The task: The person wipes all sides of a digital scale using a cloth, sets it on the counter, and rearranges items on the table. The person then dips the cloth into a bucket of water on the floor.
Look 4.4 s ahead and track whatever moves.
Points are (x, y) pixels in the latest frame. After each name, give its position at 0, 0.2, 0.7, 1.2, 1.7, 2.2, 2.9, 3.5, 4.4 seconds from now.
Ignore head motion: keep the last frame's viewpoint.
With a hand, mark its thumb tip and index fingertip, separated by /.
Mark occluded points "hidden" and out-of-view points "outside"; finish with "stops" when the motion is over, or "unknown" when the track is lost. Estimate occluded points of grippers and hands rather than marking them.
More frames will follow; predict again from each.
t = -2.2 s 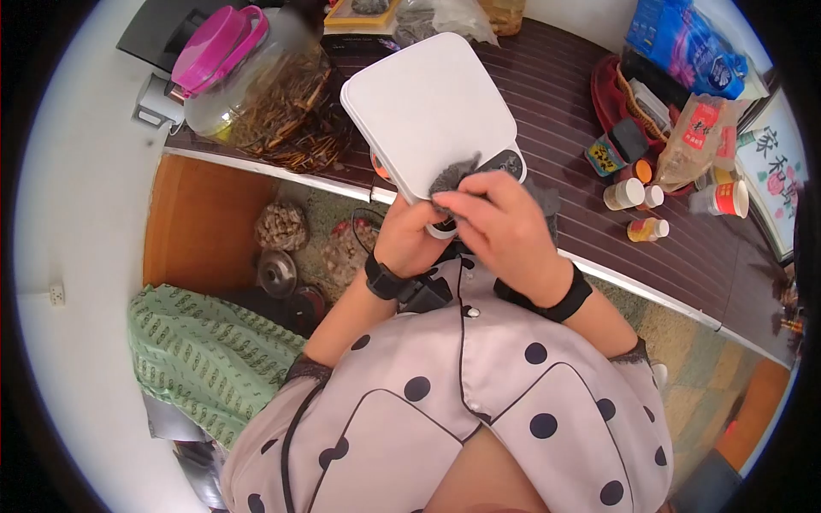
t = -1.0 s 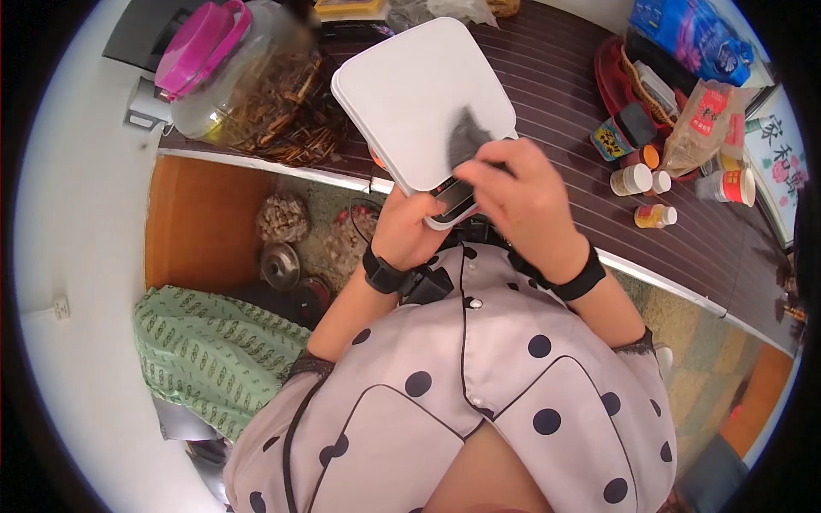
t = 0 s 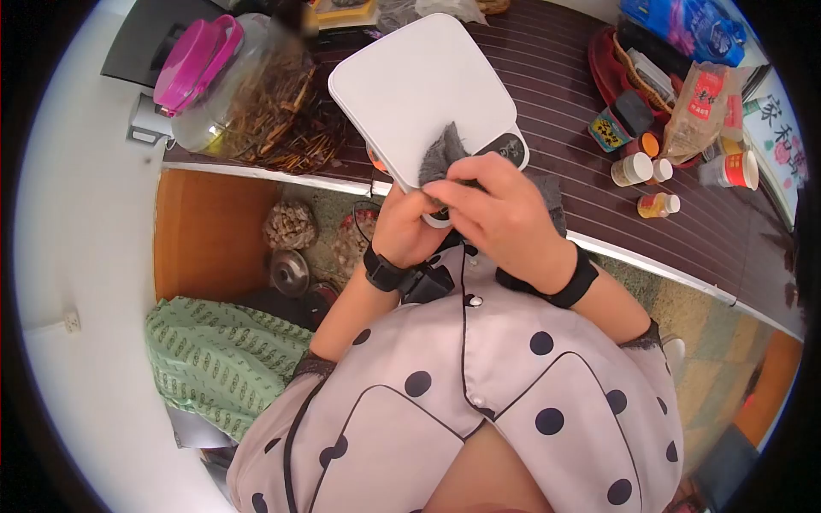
white digital scale: (426, 112) (408, 112) (412, 119) (426, 121) (420, 126) (442, 120) (431, 119) (418, 120) (405, 117)
gray cloth: (446, 156) (498, 108) (532, 175) (561, 158) (503, 129) (448, 175) (443, 163) (443, 179) (526, 191)
left hand: (434, 207)/(447, 148) (432, 205)/(448, 141) (427, 213)/(441, 145) (434, 218)/(452, 151) (441, 223)/(457, 158) (449, 212)/(455, 152) (446, 214)/(455, 153) (437, 208)/(440, 155) (427, 213)/(438, 145)
right hand: (464, 205)/(447, 188) (505, 156)/(491, 132) (552, 112)/(537, 90) (570, 106)/(553, 87) (499, 149)/(501, 111) (460, 203)/(434, 180) (457, 191)/(433, 163) (457, 209)/(431, 183) (513, 119)/(498, 97)

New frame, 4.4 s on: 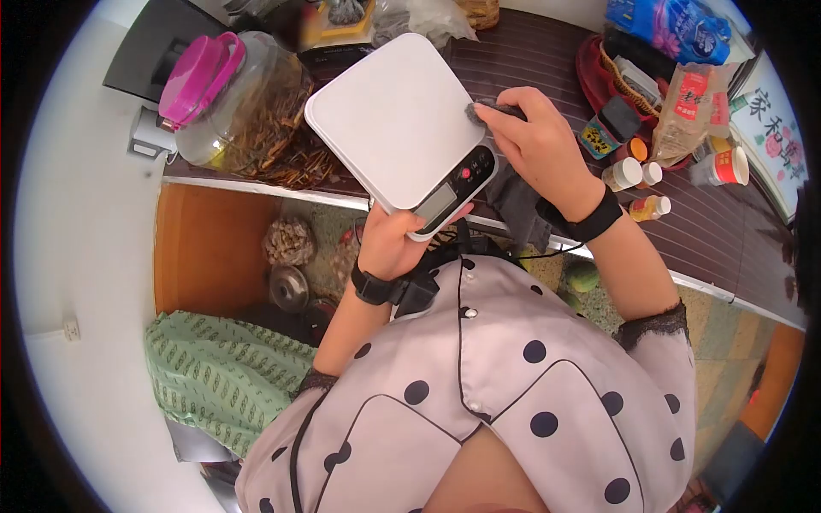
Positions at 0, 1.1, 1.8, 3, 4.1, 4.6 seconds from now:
white digital scale: (400, 132) (430, 157) (433, 148) (412, 145) hidden (416, 141)
gray cloth: (516, 199) (408, 93) (509, 189) (512, 184) (506, 196) (525, 186)
left hand: (423, 223)/(432, 158) (445, 233)/(462, 179) (439, 230)/(450, 178) (424, 234)/(437, 177) unknown
right hand: (501, 131)/(486, 110) (424, 120)/(410, 96) (469, 84)/(457, 68) (470, 81)/(455, 60) (488, 141)/(481, 123) (490, 94)/(497, 77)

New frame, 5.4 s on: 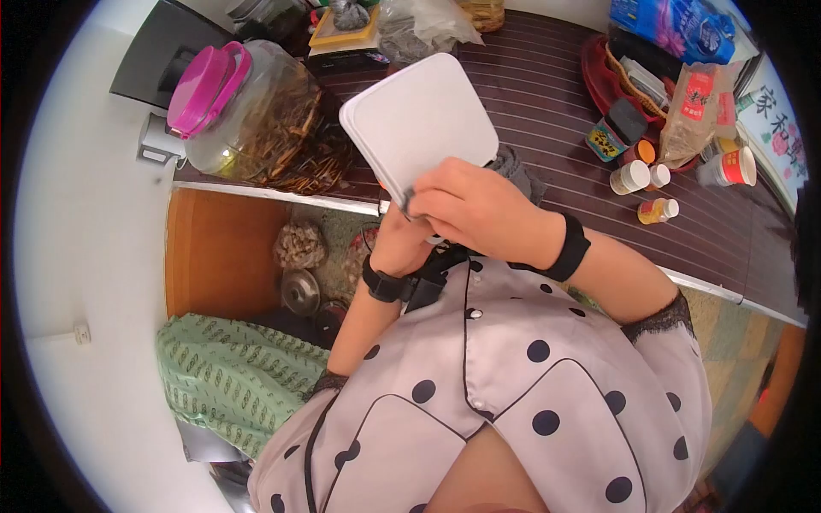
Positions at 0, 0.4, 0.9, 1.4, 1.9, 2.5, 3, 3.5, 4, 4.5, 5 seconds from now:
white digital scale: (421, 139) (395, 134) (445, 145) (515, 67) (411, 150) (383, 173) (377, 177) (387, 167) (379, 181) (360, 194) (346, 200)
gray cloth: (513, 173) (531, 185) (580, 170) (580, 170) (580, 170) (510, 103) (518, 17) (560, 32) (565, 32) (542, 52) (562, 127)
left hand: (436, 227)/(439, 178) (401, 226)/(418, 162) (434, 209)/(456, 164) (392, 191)/(396, 164) (415, 212)/(430, 178) (368, 239)/(383, 205) (380, 234)/(383, 207) (391, 220)/(393, 195) (383, 232)/(386, 211) (358, 257)/(365, 224) (333, 271)/(347, 232)
right hand: (437, 224)/(422, 213) (556, 146)/(553, 134) (527, 170)/(505, 177) (562, 103)/(548, 107) (501, 172)/(487, 170) (503, 124)/(499, 90) (520, 26)/(516, 15) (562, 25)/(573, 27) (572, 26)/(578, 26) (550, 51)/(561, 47) (537, 116)/(551, 108)

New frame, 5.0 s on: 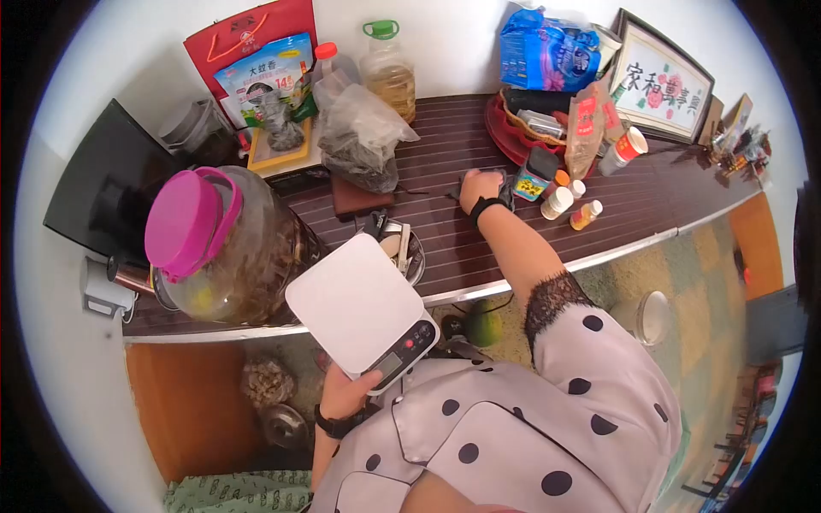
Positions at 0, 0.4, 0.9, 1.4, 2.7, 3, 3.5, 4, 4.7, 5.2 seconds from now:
white digital scale: (362, 312) (373, 303) (365, 272) (371, 281) (406, 261) (426, 232) (458, 126) (452, 114) stops
gray cloth: (494, 189) (477, 234) (448, 138) (423, 141) (521, 237) stops
left hand: (379, 376)/(371, 340) (383, 369)/(381, 334) (386, 339)/(377, 314) (399, 349)/(387, 324) (410, 314)/(413, 281) (418, 291)/(411, 258) (393, 312)/(379, 285) (385, 315)/(372, 292) (383, 330)/(371, 304) (341, 325)/(334, 304)
right hand: (469, 187)/(477, 177) (480, 270)/(475, 211) (443, 150)/(445, 131) (404, 158)/(406, 153) (484, 263)/(464, 257) (488, 255)/(468, 250) (486, 139)/(476, 141) (470, 133)/(481, 125) (470, 133)/(476, 126) (438, 233)/(430, 220)

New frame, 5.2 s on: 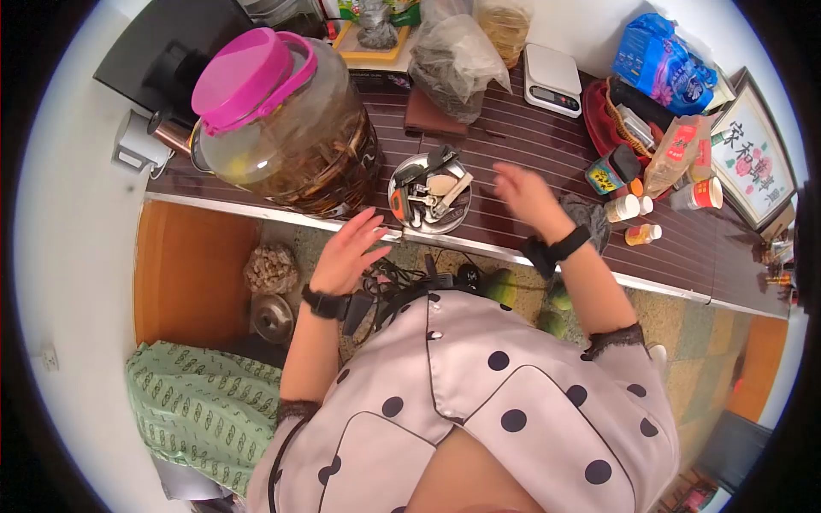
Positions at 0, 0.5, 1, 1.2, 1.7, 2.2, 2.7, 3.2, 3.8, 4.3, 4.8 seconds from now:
metal bowl of small tools: (430, 194) (438, 194) (507, 170) (558, 111) (558, 69) stops
clear plastic bag of dried leaves: (454, 67) (454, 67) (454, 67) (454, 67) (454, 67) (454, 67) (454, 67) (450, 67) (458, 65) (596, 65) (696, 46)
left hand: (370, 234)/(370, 211) (404, 200)/(391, 193) (430, 196)/(423, 169) (416, 206)/(410, 179) unknown
right hand: (502, 181)/(499, 166) (475, 202)/(474, 195) (541, 196)/(536, 188) (583, 142)/(577, 135) (563, 85)/(562, 80) (567, 83)/(570, 87) outside (459, 42)/(461, 42) (463, 41)/(465, 37) (635, 14)/outside unknown

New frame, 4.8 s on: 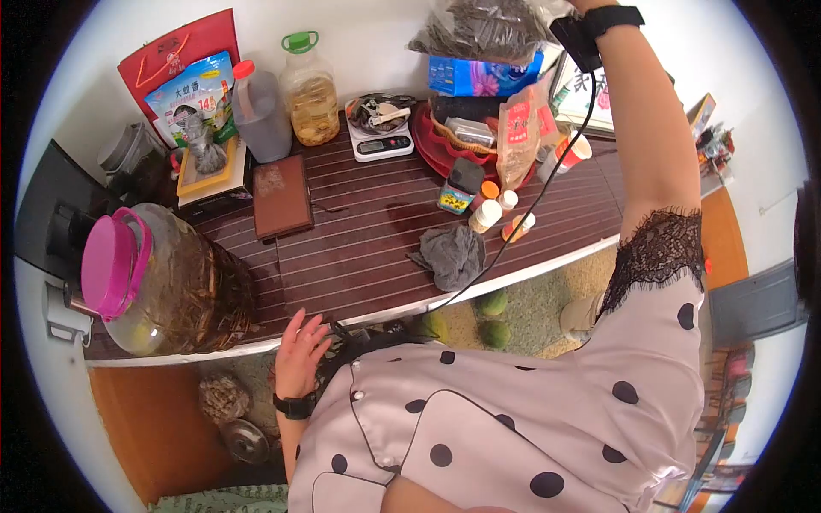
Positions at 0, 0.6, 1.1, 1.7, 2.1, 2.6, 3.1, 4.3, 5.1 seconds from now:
clear plastic bag of dried leaves: (485, 26) (499, 60) (494, 103) (500, 85) (491, 89) (500, 93) (512, 94) stops
brown bag with red label: (523, 132) (523, 132) (523, 132) (523, 132) (523, 132) (523, 132) (551, 162) (540, 127) (528, 142)
stack of disposable cups: (567, 154) (567, 154) (567, 154) (567, 154) (567, 154) (567, 154) (567, 154) (567, 154) (577, 219)
left hand: (305, 332)/(302, 310) (308, 327)/(301, 310) (306, 326)/(299, 311) (299, 333)/(293, 315) (291, 335)/(288, 316) (289, 342)/(286, 322) (296, 343)/(295, 322) (302, 338)/(300, 316) (316, 326)/(311, 307)
right hand: outside (517, 14)/(514, 8) (499, 56)/(492, 55) (519, 49)/(518, 12) (473, 82)/(500, 46) (496, 88)/(517, 48) (569, 126)/(594, 127) (515, 140)/(540, 106) (601, 218)/(615, 230)

